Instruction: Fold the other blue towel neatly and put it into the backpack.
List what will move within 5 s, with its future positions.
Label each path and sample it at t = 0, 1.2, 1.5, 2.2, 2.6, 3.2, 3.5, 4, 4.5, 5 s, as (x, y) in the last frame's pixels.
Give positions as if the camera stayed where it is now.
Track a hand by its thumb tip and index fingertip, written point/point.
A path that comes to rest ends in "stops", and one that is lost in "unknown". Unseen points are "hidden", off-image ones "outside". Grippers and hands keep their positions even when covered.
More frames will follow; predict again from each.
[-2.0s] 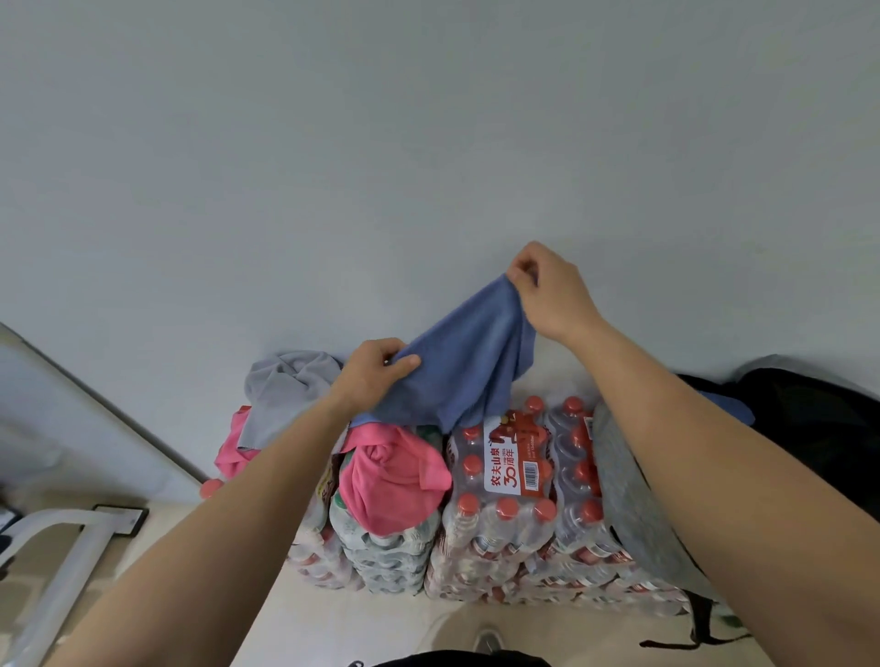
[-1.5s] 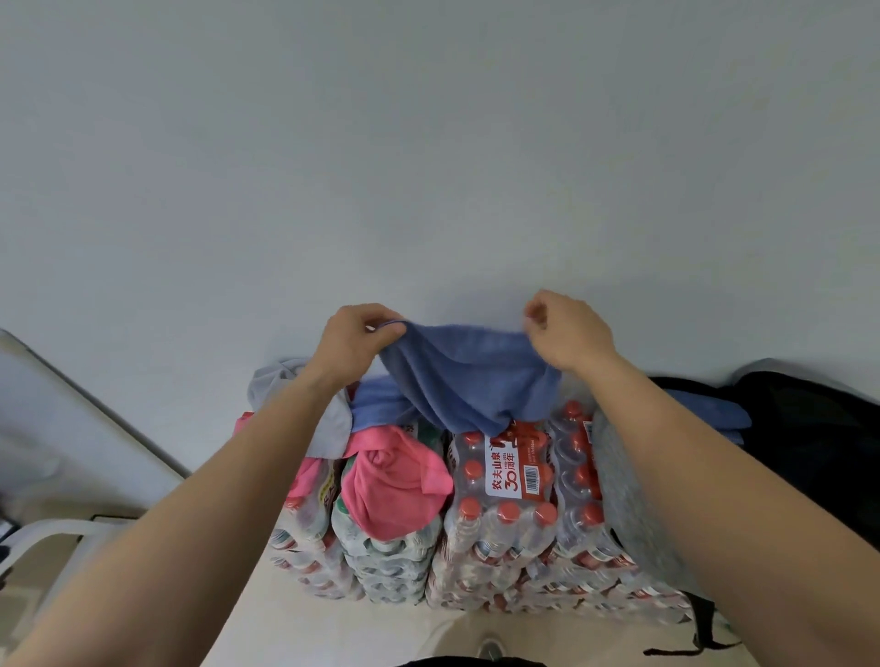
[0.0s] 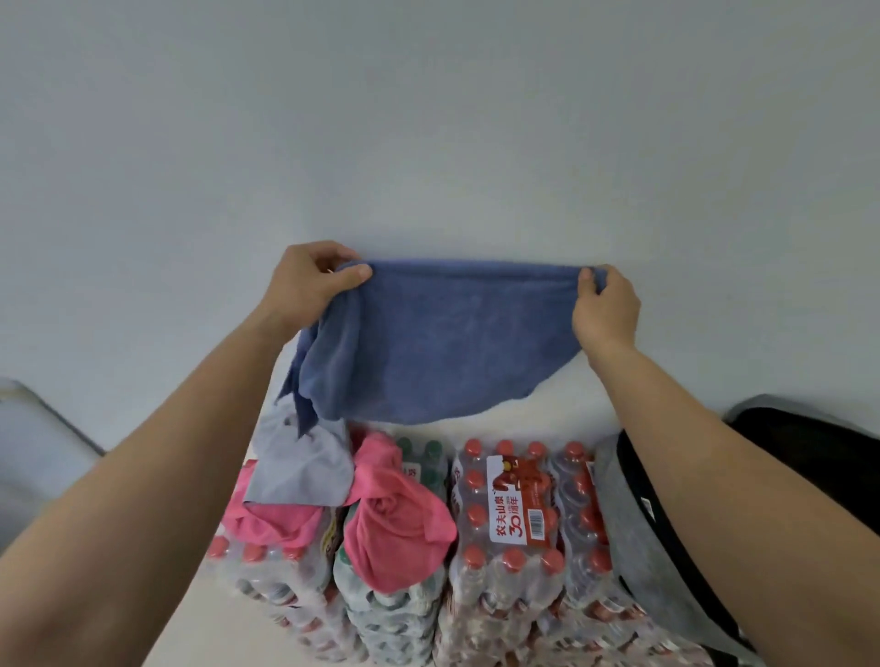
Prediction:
blue towel: (447, 334) (449, 428) (448, 430) (477, 461) (486, 477) (483, 478) (486, 481) (495, 439) (495, 406) (479, 409)
left hand: (365, 272)/(360, 271) (412, 417)/(408, 421) (365, 417)/(370, 422) (450, 455)/(454, 468) (466, 453)/(476, 447) (480, 445)/(477, 444) (475, 441)/(475, 443) (474, 413)/(479, 409) (455, 352)/(455, 332) (383, 438)/(396, 429)
right hand: (592, 268)/(581, 279) (467, 389)/(468, 398) (498, 383)/(497, 394) (494, 435)/(494, 443) (489, 452)/(490, 448) (487, 447)/(481, 438) (481, 452)/(479, 439) (496, 373)/(491, 375) (484, 292)/(468, 294) (520, 304)/(507, 304)

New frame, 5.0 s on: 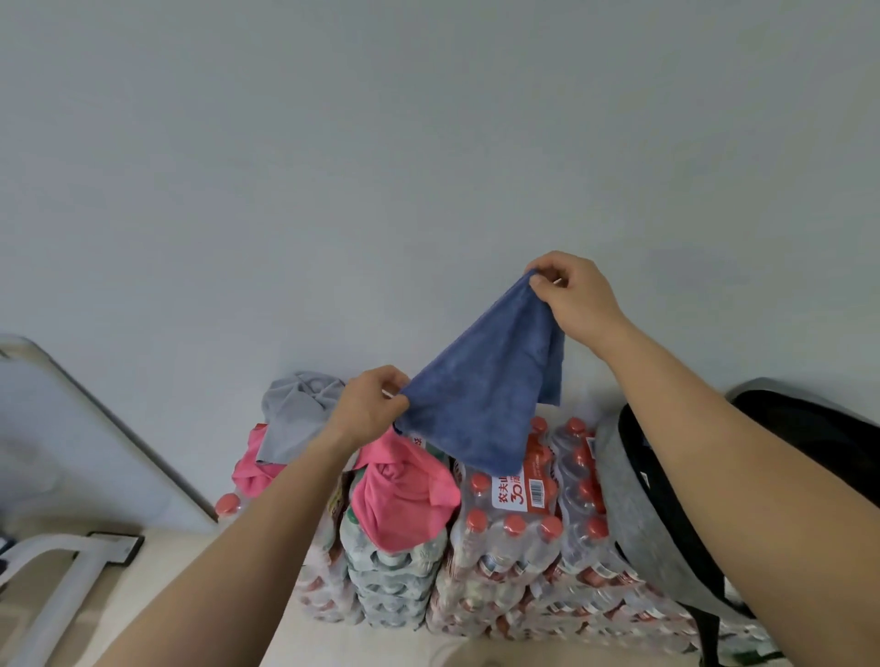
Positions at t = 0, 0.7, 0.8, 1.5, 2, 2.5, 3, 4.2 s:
blue towel: (491, 378) (494, 399) (494, 401) (494, 402) (487, 397) (472, 361) (475, 432) (470, 470)
left hand: (396, 404)/(409, 396) (395, 416)/(402, 410) (396, 423)/(404, 415) (376, 408)/(378, 399) (406, 391)/(395, 364) (377, 294)/(379, 299) (395, 346)/(394, 348) (390, 506)/(402, 500)
right hand: (536, 277)/(524, 277) (558, 313)/(550, 310) (562, 315)/(555, 313) (574, 326)/(567, 324) (589, 330)/(580, 327) (597, 322)/(590, 323) (577, 362)/(572, 364) (552, 498)/(547, 485)

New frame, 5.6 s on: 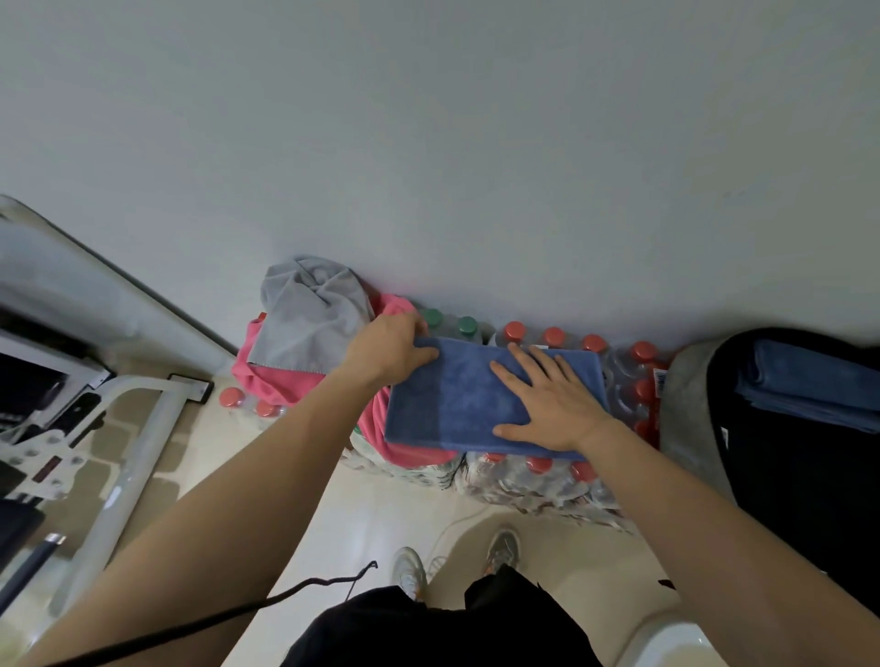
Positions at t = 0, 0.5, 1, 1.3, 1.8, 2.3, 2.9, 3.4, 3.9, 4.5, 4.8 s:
blue towel: (484, 396) (483, 394) (480, 378) (527, 397) (544, 419) (535, 401) (549, 392) (541, 405) (544, 410) (544, 401) (545, 386)
left hand: (432, 346)/(417, 335) (418, 359)/(400, 366) (436, 311)/(426, 313) (520, 326)/(502, 321) (586, 372)/(569, 361) (520, 369)/(533, 347) (539, 398)/(536, 352) (502, 379)/(488, 361) (509, 393)/(499, 389) (508, 373)/(496, 362) (510, 353)/(500, 341)
right hand: (496, 426)/(495, 358) (491, 421)/(500, 353) (476, 410)/(494, 347) (547, 396)/(560, 358) (585, 462)/(584, 419) (553, 395)/(567, 357) (558, 394)/(577, 352) (537, 378)/(544, 344) (545, 398)/(556, 374) (576, 380)/(579, 368) (585, 363)/(584, 352)

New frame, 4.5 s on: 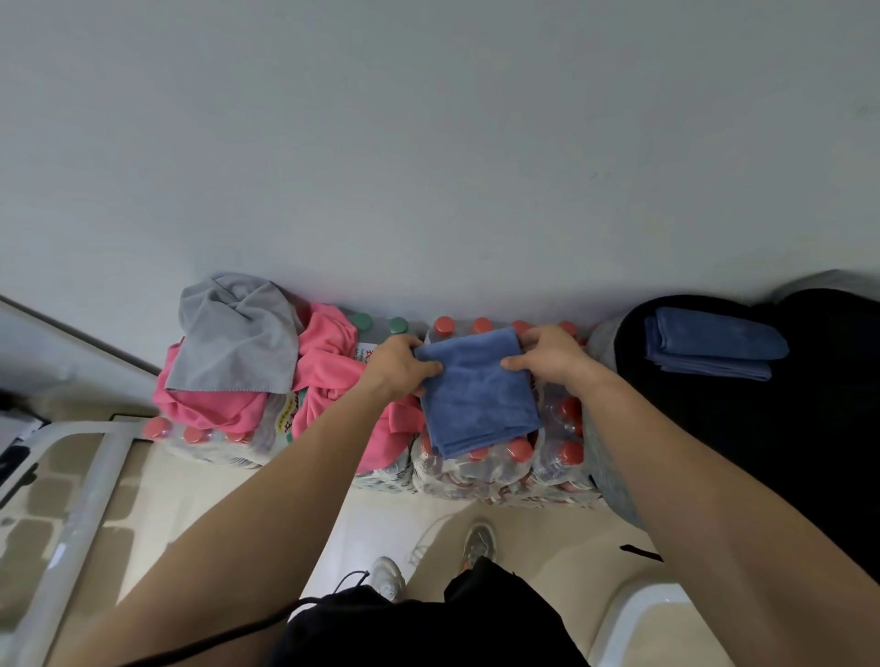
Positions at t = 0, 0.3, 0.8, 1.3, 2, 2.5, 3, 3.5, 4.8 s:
blue towel: (476, 391) (475, 376) (475, 371) (480, 388) (467, 395) (482, 397) (481, 400) (479, 397) (688, 371)
left hand: (438, 367)/(426, 359) (438, 348)/(428, 337) (431, 352)/(435, 338) (434, 407)/(439, 393) (434, 425)/(443, 406) (462, 366)/(449, 367) (459, 368)/(449, 371) (462, 368)/(452, 368) (670, 376)/(654, 326)
right hand: (503, 366)/(507, 354) (510, 349)/(509, 338) (519, 351)/(512, 332) (503, 373)/(516, 373) (480, 377)/(476, 362) (489, 374)/(483, 358) (488, 360)/(493, 330) (486, 364)/(491, 348) (741, 396)/(792, 362)

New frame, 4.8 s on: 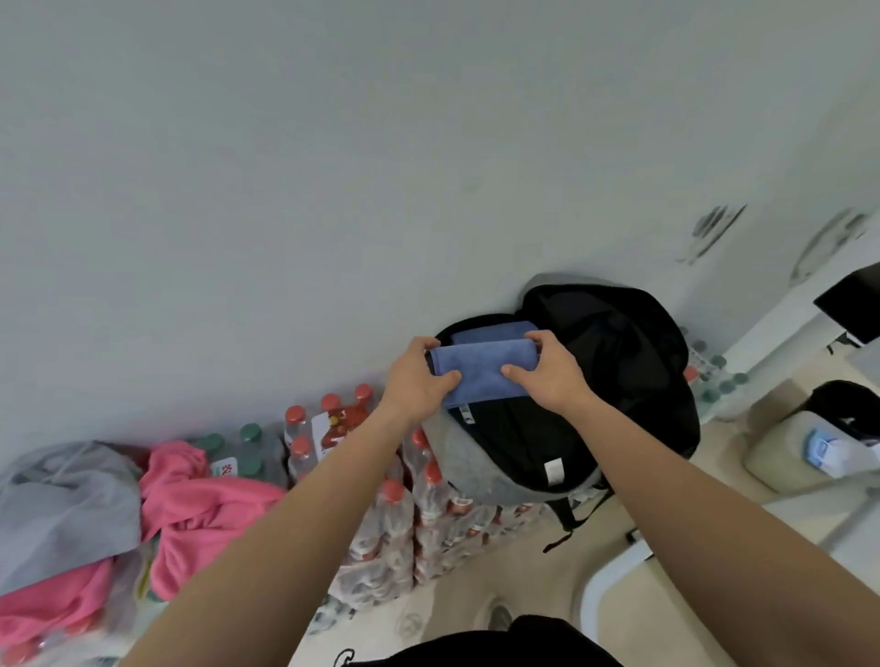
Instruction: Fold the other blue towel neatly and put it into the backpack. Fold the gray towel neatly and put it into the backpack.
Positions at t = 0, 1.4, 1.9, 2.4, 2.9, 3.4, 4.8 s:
blue towel: (484, 370) (504, 380) (493, 388) (492, 391) (534, 368) stops
gray towel: (66, 512) (66, 512) (66, 512) (66, 512) (66, 512) (66, 512) (71, 466)
left hand: (454, 374)/(435, 345) (497, 369)/(470, 341) (489, 373)/(473, 341) (489, 376)/(472, 344) (427, 365)/(417, 343) (176, 488)/(173, 470) outside
right hand: (506, 370)/(527, 336) (527, 377)/(524, 360) (511, 366)/(507, 329) (508, 368)/(506, 334) (460, 369)/(457, 340) (246, 472)/(250, 442) (24, 419)/(26, 416)

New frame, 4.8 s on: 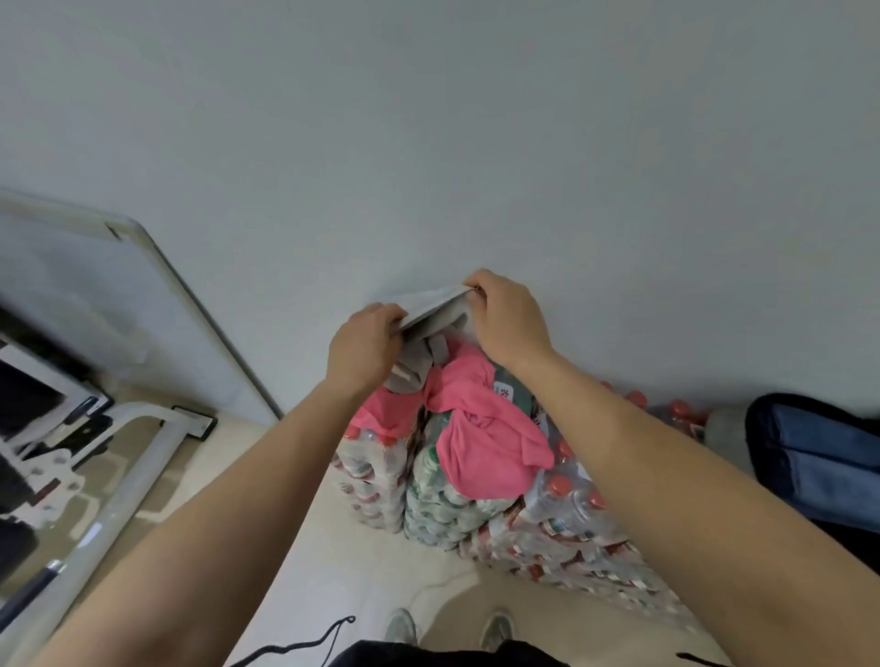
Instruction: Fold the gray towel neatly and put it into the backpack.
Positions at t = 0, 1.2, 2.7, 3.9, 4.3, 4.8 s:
gray towel: (429, 327) (562, 356) (585, 356) (546, 356) (563, 336) (546, 299)
left hand: (390, 334)/(402, 321) (621, 299)/(618, 306) (566, 334)/(545, 350) (580, 296)/(576, 307) (500, 298)/(496, 311) (465, 223)/(462, 233)
right hand: (475, 289)/(467, 285) (637, 367)/(639, 346) (660, 292)/(658, 306) (596, 297)/(593, 302) (690, 272)/(685, 282) (698, 253)/(694, 261)

